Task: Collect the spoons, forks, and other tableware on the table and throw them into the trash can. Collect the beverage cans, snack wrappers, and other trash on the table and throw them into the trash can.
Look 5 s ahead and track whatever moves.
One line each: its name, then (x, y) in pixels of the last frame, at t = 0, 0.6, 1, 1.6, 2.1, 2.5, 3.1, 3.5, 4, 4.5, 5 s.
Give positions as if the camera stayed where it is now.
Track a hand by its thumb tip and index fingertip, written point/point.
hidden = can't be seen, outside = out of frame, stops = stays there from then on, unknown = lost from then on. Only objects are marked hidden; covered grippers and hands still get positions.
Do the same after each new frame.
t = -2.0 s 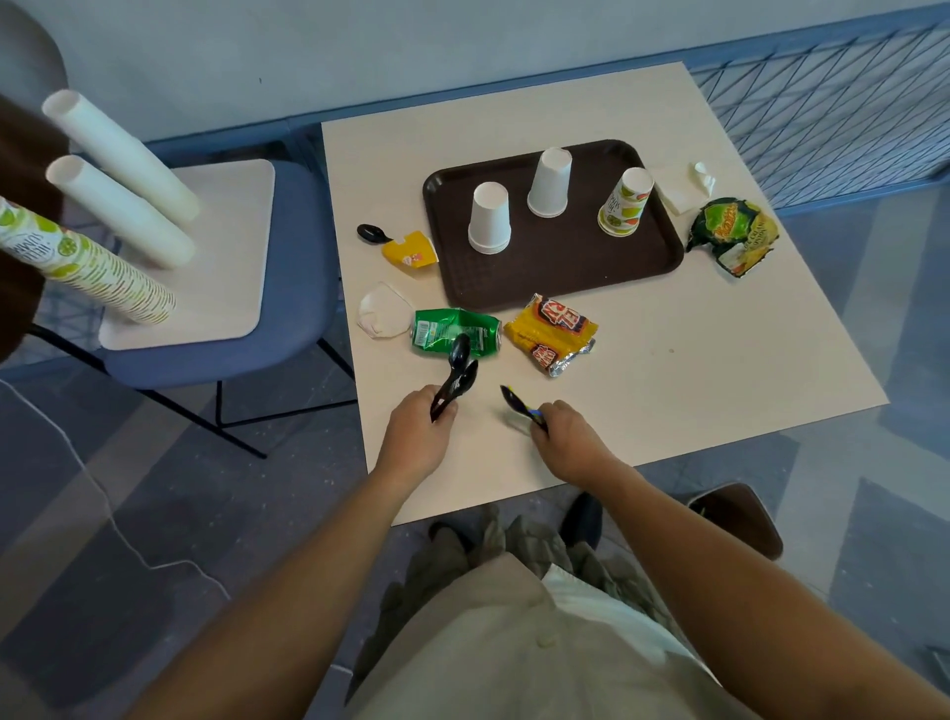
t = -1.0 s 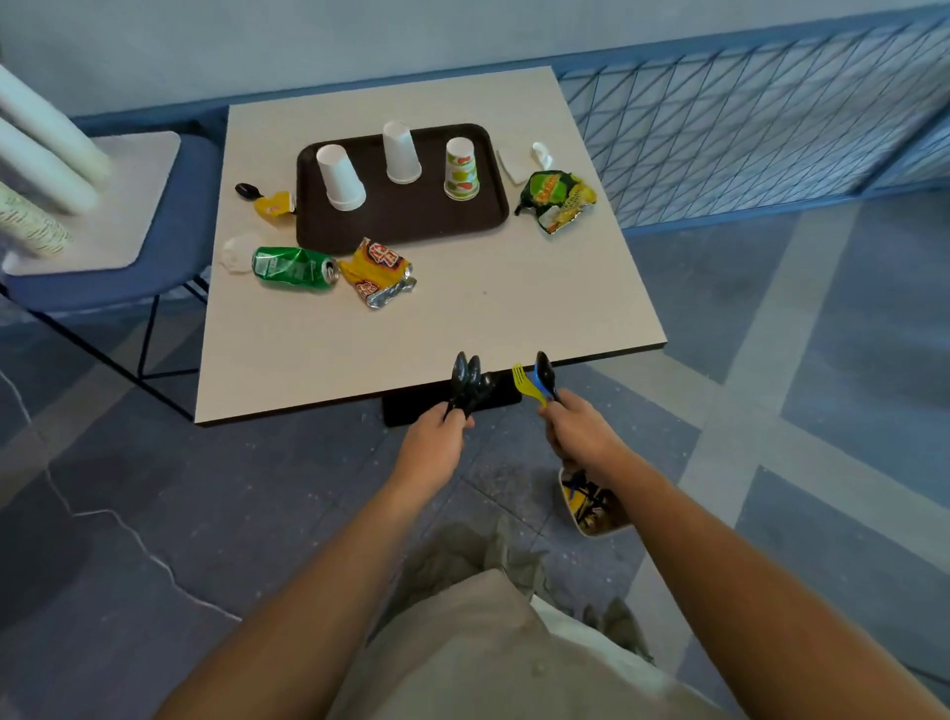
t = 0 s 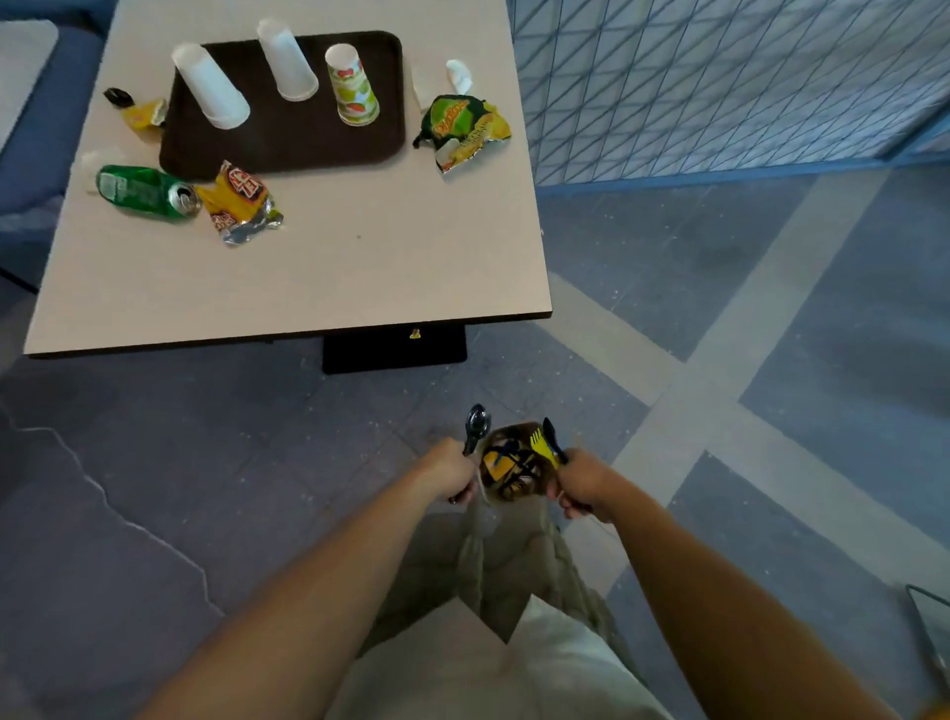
bunch of black plastic spoons: (475, 430) (509, 451) hidden hidden hidden hidden hidden hidden hidden hidden hidden
bunch of yellow, blue and black plastic cutlery: (549, 447) (536, 462) (523, 454) hidden hidden hidden hidden hidden hidden hidden hidden
crushed green soda can: (145, 192) (145, 192) (145, 192) (145, 192) (145, 192) (145, 192) (145, 192) (144, 190) (158, 203) (117, 190) (85, 172)
left hand: (467, 460)/(473, 482) (509, 467)/(502, 481) (516, 465)/(492, 446) (470, 405)/(436, 375) (331, 365)/(286, 334) (119, 283)/(81, 254) (39, 156)/(6, 125) (58, 146)/(29, 116) (74, 174)/(62, 135) (51, 158)/(63, 134) (12, 124)/(25, 138)
right hand: (569, 481)/(560, 494) (539, 483)/(538, 487) (529, 475)/(539, 463) (508, 408)/(496, 407) (392, 325)/(382, 333) (226, 272)/(221, 282) (161, 183)/(163, 169) (127, 169)/(158, 146) (137, 190)/(152, 165) (60, 147)/(61, 132) (104, 83)/(123, 70)

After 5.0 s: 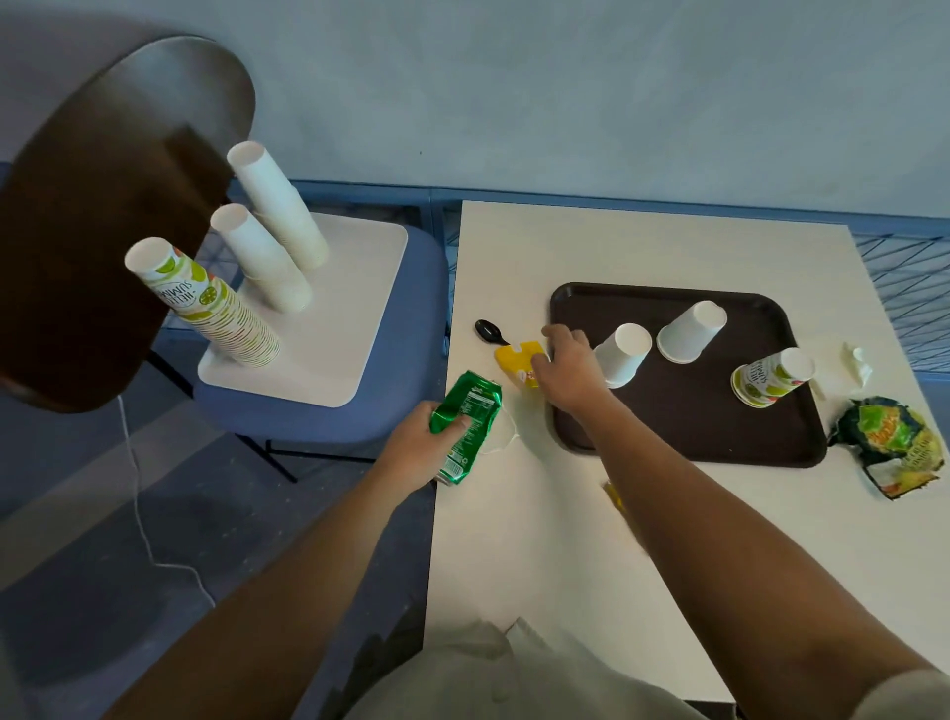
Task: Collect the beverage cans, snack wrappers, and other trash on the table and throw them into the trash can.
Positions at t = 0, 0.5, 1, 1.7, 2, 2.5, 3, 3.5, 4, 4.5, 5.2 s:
crushed green soda can: (465, 426) (449, 408) (448, 403) (455, 402) (481, 421) (578, 509) (658, 597) (686, 662) outside outside outside
black plastic spoon: (493, 334) (493, 334) (482, 340) (523, 335) (553, 385) (682, 525) (821, 673) outside outside outside hidden
small yellow paper wrapper: (520, 364) (493, 364) (489, 353) (528, 351) (561, 406) (705, 534) (838, 713) outside outside outside outside
left hand: (465, 414)/(455, 415) (449, 388)/(442, 394) (449, 379)/(440, 385) (458, 381)/(450, 388) (490, 409)/(482, 412) (636, 535)/(617, 530) (777, 688)/(747, 672) outside outside outside outside
right hand: (541, 359)/(544, 336) (505, 381)/(508, 351) (502, 374)/(505, 347) (519, 360)/(524, 359) (556, 420)/(549, 412) (705, 564)/(695, 557) (873, 692)/outside outside outside outside outside

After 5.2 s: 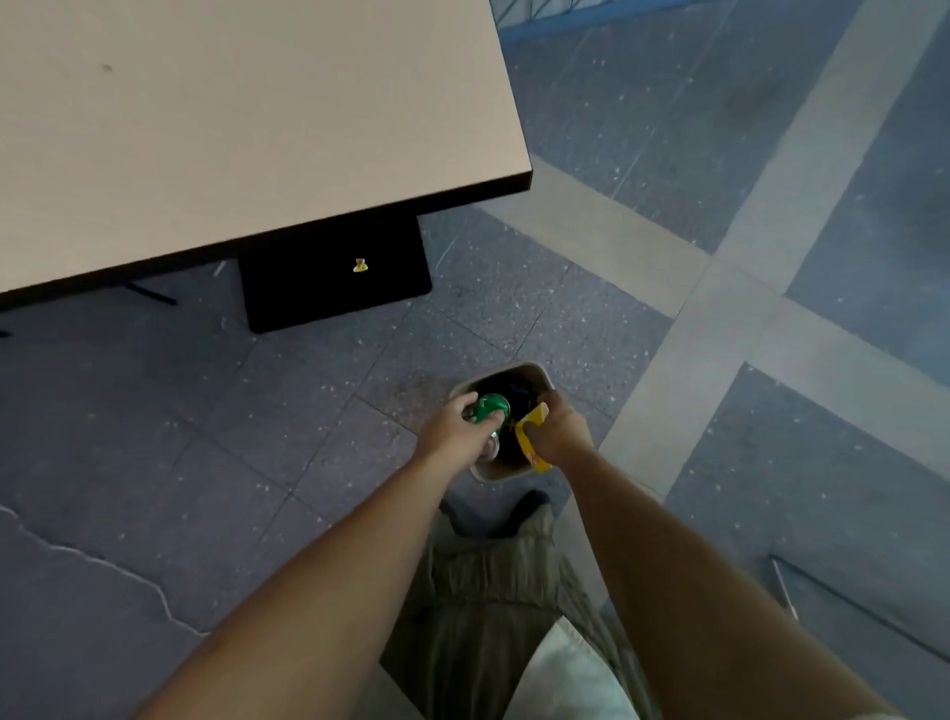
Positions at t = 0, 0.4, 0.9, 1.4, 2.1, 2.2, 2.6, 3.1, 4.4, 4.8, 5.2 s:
crushed green soda can: (488, 420) (491, 397) stops
small yellow paper wrapper: (531, 438) (517, 418) stops
left hand: (504, 409)/(479, 394) (486, 426)/(469, 404) (379, 395)/(336, 347) outside outside outside outside outside outside outside outside
right hand: (532, 426)/(543, 404) (540, 433)/(544, 404) (508, 394)/(506, 346) (86, 235)/(65, 191) outside outside outside outside outside outside outside

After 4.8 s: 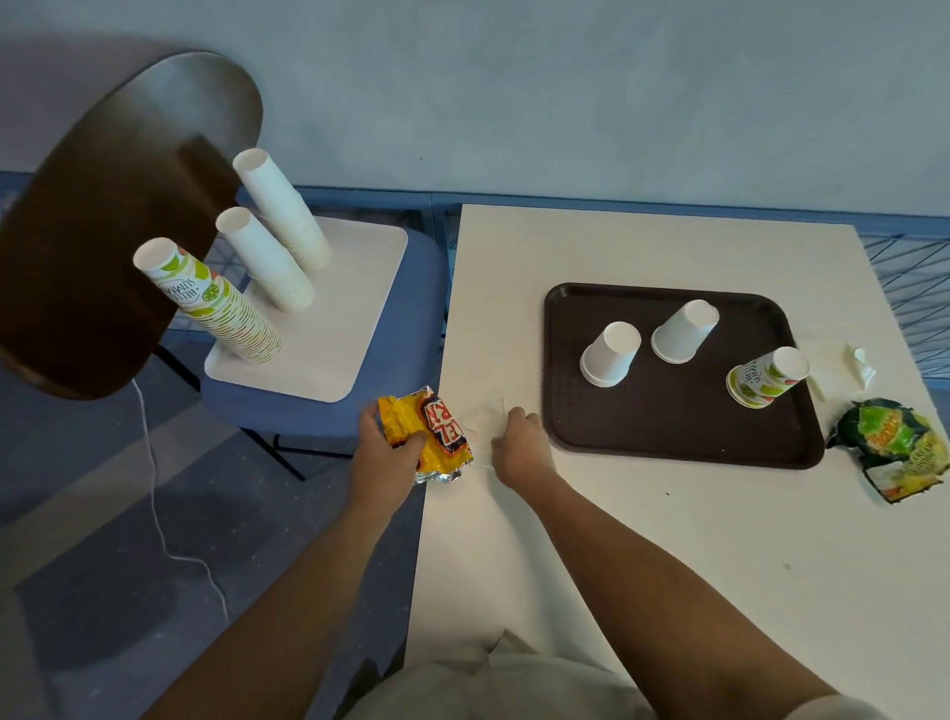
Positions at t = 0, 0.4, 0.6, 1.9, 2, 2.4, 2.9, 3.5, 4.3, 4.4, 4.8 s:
yellow snack bag: (425, 434) (452, 415) (505, 411) (728, 439) (725, 442) (728, 474) (713, 570) outside outside outside outside
creased white napkin: (487, 426) (545, 423) (581, 429) (817, 484) (816, 488) (828, 532) (822, 673) outside outside outside hidden
green chip bag: (891, 447) (891, 447) (891, 447) (861, 439) (859, 444) (888, 483) (936, 627) outside outside outside hidden
left hand: (422, 427)/(383, 399) (448, 417)/(416, 374) (515, 417)/(495, 366) (823, 467)/(779, 429) (823, 472)/(779, 435) (831, 515)/(793, 481) (820, 659)/(781, 611) outside outside outside outside
right hand: (500, 439)/(511, 427) (573, 424)/(571, 433) (614, 427)/(606, 434) (867, 455)/(905, 415) (870, 464)/(906, 425) (909, 498)/(938, 480) outside outside outside outside outside

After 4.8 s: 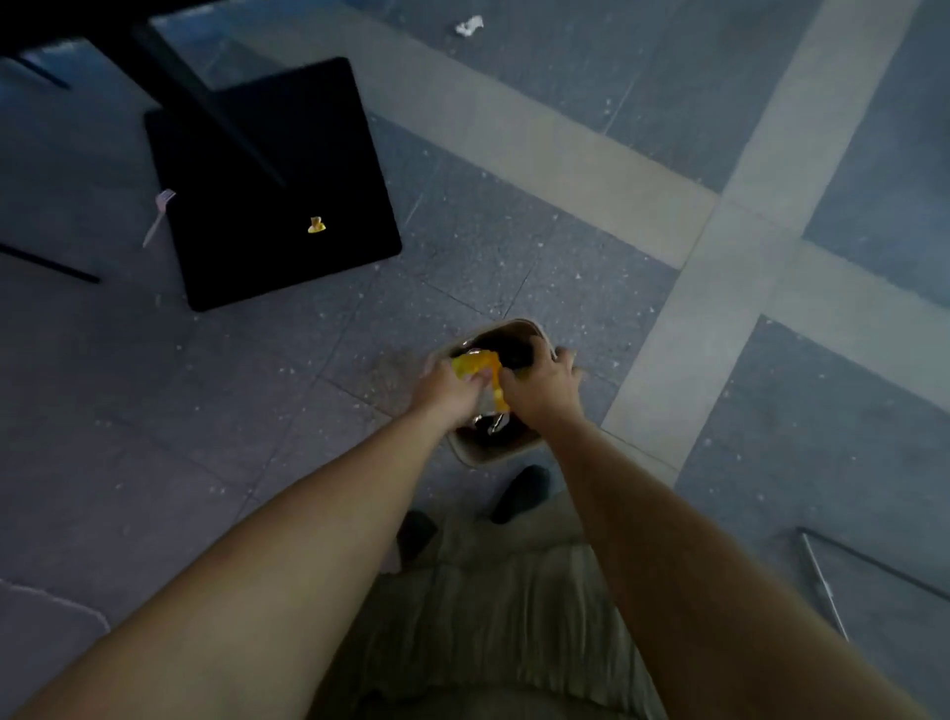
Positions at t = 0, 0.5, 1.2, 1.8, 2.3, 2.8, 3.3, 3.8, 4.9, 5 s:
white napkin with crumpled tissue: outside outside outside outside outside outside outside (425, 18) hidden hidden
left hand: (491, 365)/(459, 361) (447, 343)/(419, 318) unknown
right hand: (505, 371)/(537, 340) (508, 362)/(530, 320) unknown

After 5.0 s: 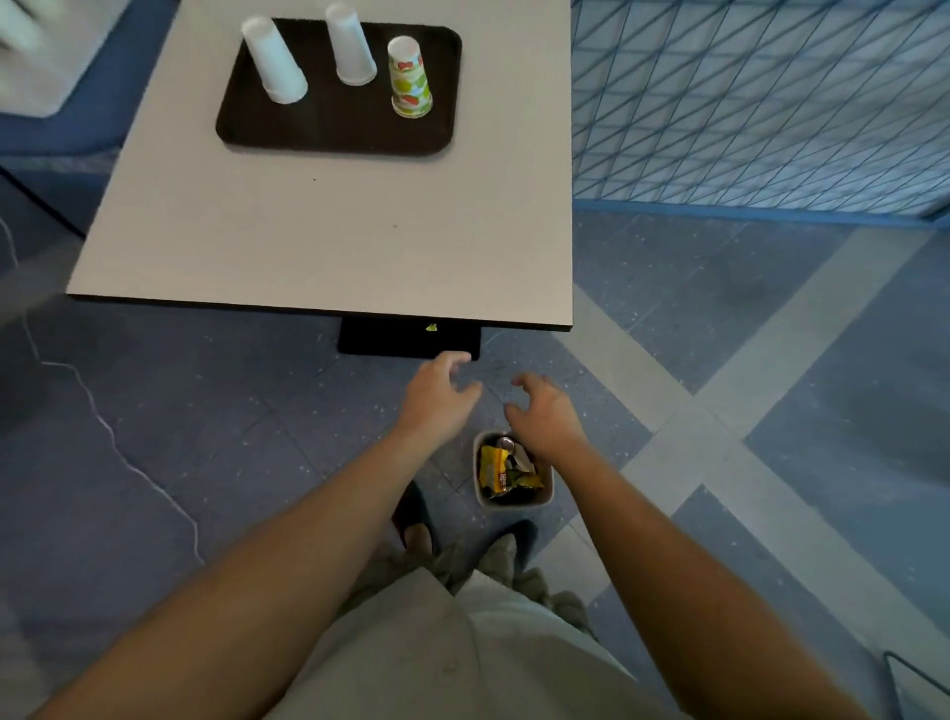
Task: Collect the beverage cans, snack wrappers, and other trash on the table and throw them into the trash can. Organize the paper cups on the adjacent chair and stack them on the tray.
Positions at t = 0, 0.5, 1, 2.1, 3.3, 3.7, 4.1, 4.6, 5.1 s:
left hand: (479, 381)/(469, 353) (248, 311)/(238, 288) outside outside outside outside unknown
right hand: (509, 405)/(516, 382) (280, 307)/(289, 277) (22, 214)/(33, 188) outside outside outside outside outside outside

